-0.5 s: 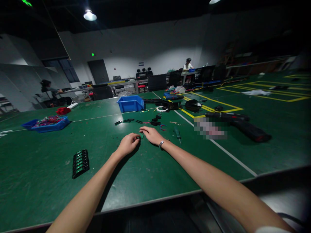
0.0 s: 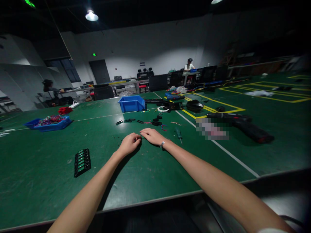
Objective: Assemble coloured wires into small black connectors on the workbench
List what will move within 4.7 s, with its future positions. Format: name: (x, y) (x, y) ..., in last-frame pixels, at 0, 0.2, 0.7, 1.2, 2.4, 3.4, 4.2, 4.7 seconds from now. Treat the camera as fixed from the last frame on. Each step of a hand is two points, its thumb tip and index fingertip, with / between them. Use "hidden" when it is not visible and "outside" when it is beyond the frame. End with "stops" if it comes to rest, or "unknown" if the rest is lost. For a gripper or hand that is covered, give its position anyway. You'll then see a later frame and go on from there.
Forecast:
small black connector housing: hidden hidden hidden hidden hidden (147, 124) (142, 129) (141, 131)
left hand: (140, 140)/(143, 139) (140, 140)/(142, 139) (140, 140)/(142, 139) (140, 140)/(142, 139) (138, 135)/(139, 133) stops
right hand: (142, 134)/(139, 135) (143, 134)/(140, 136) (142, 131)/(140, 135) (145, 127)/(142, 131) (155, 128)/(152, 124) (149, 126)/(148, 123) (145, 127)/(144, 127) (143, 128)/(143, 130)

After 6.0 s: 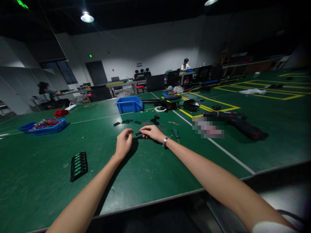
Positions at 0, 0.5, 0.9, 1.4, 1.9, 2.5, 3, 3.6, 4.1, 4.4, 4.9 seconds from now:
left hand: (132, 133)/(134, 132) (132, 134)/(134, 132) (133, 134)/(134, 133) (133, 133)/(133, 132) (134, 133)/(134, 131) (134, 134)/(135, 130) (135, 135)/(139, 132) (138, 136)/(140, 136) stops

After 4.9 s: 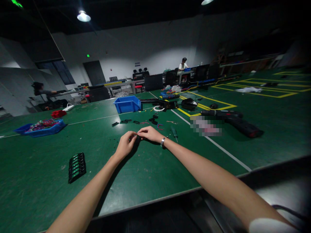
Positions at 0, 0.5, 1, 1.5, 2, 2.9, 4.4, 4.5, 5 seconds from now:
left hand: (136, 137)/(138, 136) (136, 136)/(138, 136) (136, 137)/(138, 136) (136, 136)/(137, 135) (135, 132)/(136, 132) (135, 132)/(136, 131) (135, 132)/(135, 130) stops
right hand: (139, 135)/(138, 136) (139, 135)/(137, 136) (139, 134)/(138, 136) (139, 134)/(137, 135) (139, 129)/(137, 130) (138, 132)/(138, 134) (137, 131)/(138, 133) (137, 131)/(138, 132) (137, 129)/(136, 127)

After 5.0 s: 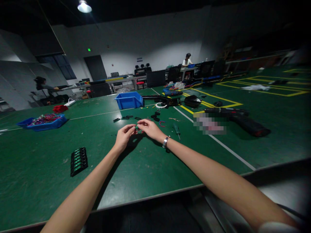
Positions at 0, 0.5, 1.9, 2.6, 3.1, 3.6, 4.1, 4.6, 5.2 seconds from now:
small black connector housing: (137, 127) (137, 127) (136, 128) (138, 133) (139, 139) (139, 140) (140, 141) stops
tiny green circuit board: (137, 127) (137, 127) (136, 128) (137, 133) (139, 139) (139, 140) stops
left hand: (135, 128)/(136, 126) (136, 129)/(137, 126) (134, 127)/(135, 126) (137, 133)/(137, 134) (138, 139)/(138, 139) (138, 139)/(138, 141) (139, 143)/(139, 141) (139, 145)/(140, 143) (136, 133)/(132, 141)
right hand: (138, 126)/(137, 124) (138, 126)/(135, 128) (137, 125)/(134, 126) (138, 131)/(138, 136) (139, 137)/(143, 142) (141, 138)/(143, 142) (141, 138)/(142, 141) (140, 130)/(145, 136) (156, 113)/(154, 108)

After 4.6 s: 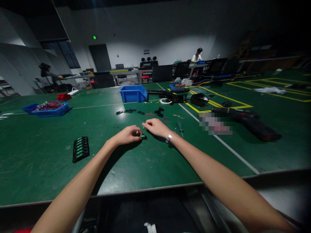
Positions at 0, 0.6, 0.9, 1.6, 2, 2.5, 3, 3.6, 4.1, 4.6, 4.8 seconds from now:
green-handled screwdriver: (180, 127) (180, 127) (180, 127) (156, 112) (148, 123) (146, 127) (147, 127) (179, 113) (182, 113) stops
tiny green circuit board: (143, 136) (142, 136) (142, 136) (146, 138) (145, 138) (145, 138) (159, 143) (181, 149) stops
left hand: (141, 139)/(142, 137) (139, 127)/(134, 134) (143, 142)/(139, 138) (146, 145)/(145, 133) (148, 144)/(148, 138) (148, 144)/(149, 136) (148, 144)/(149, 137) (148, 144)/(148, 138) (181, 152)/(176, 145) (177, 149)/(175, 146) (176, 150)/(175, 145)
right hand: (143, 124)/(148, 130) (161, 109)/(160, 103) (173, 119)/(180, 120) (152, 100)/(158, 110) (144, 111)/(152, 121) (143, 114)/(150, 124) (144, 117)/(151, 126) (180, 99)/(184, 110) (184, 102)/(185, 111) stops

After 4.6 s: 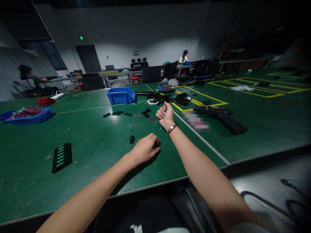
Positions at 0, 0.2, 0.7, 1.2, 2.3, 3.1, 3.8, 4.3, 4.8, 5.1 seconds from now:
green-handled screwdriver: (164, 112) (164, 112) (163, 112) (162, 113) (161, 113) (161, 113) (157, 116) (148, 123) stops
tiny green circuit board: (160, 149) (160, 149) hidden hidden (134, 119) (134, 120) (135, 121) (135, 121) (135, 119) (133, 123)
left hand: (160, 149)/(158, 146) (159, 149)/(158, 144) (162, 148)/(160, 147) (161, 146)/(160, 146) (134, 119)/(136, 117) (134, 118)/(134, 121) (135, 121)/(136, 120) (136, 120)/(135, 119) (136, 121)/(136, 119) (139, 125)/(136, 120)
right hand: (165, 101)/(167, 110) (165, 101)/(166, 110) (163, 101)/(164, 110) (162, 101)/(164, 110) (160, 102)/(163, 110) (160, 102)/(163, 110) (153, 104)/(156, 112) (137, 121)/(139, 122) stops

